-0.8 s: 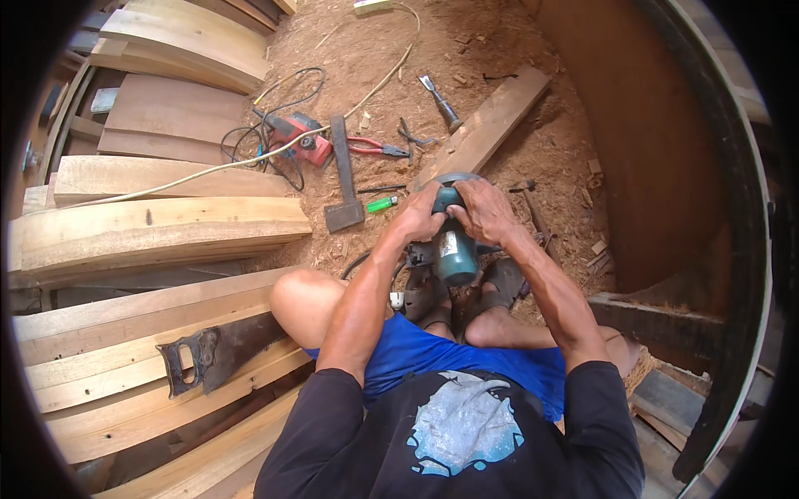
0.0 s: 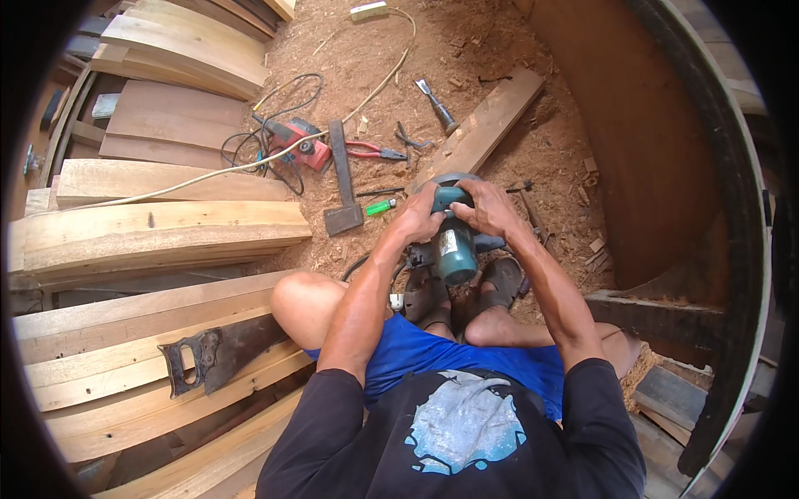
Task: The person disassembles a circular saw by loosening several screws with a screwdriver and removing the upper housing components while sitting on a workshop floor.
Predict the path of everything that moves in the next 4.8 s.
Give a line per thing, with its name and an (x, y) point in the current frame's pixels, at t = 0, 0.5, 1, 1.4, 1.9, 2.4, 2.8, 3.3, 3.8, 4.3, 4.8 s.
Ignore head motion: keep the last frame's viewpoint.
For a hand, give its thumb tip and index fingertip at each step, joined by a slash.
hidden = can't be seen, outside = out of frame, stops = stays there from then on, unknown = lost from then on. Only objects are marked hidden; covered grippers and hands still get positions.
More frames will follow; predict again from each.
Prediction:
left hand: (442, 215)/(437, 188) (442, 211)/(434, 186) (442, 210)/(435, 183) (440, 210)/(435, 184) (439, 212)/(433, 186) (438, 212)/(433, 186) (441, 211)/(436, 179) (442, 199)/(443, 177) (436, 204)/(433, 180) (432, 203)/(432, 179) (438, 212)/(430, 181)
right hand: (454, 208)/(458, 188) (450, 213)/(460, 185) (452, 207)/(459, 183) (451, 205)/(458, 184) (449, 205)/(458, 185) (449, 206)/(455, 184) (524, 198)/(529, 189) (536, 275)/(542, 275) (537, 256)/(538, 256) (521, 255)/(517, 243) (483, 209)/(487, 182)

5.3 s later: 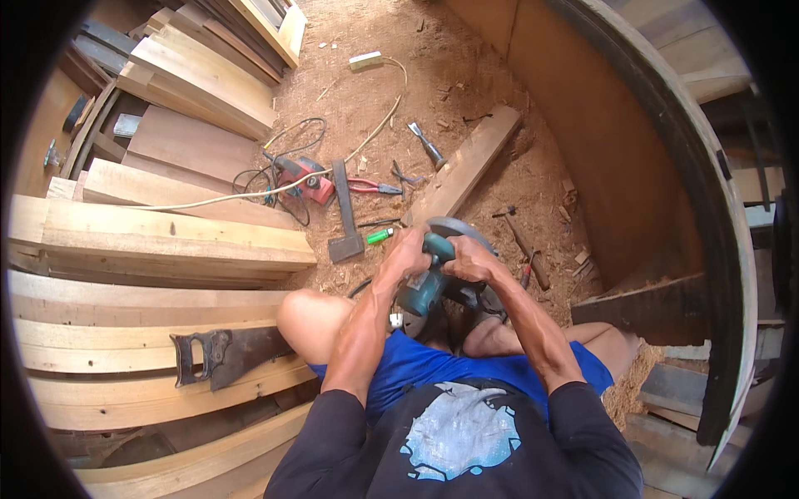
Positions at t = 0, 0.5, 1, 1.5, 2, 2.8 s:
teal circular saw: (437, 266) (503, 231) (508, 226) (504, 219) (529, 205) (533, 205)
left hand: (428, 255)/(426, 233) (391, 207)/(399, 195) (401, 297)/(442, 217) (434, 278)/(460, 226) (472, 253)/(490, 221) (476, 251)/(489, 221)
right hand: (446, 271)/(446, 259) (519, 256)/(520, 225) (558, 278)/(569, 227) (538, 240)/(554, 209) (557, 225)/(573, 192) (570, 222)/(584, 191)

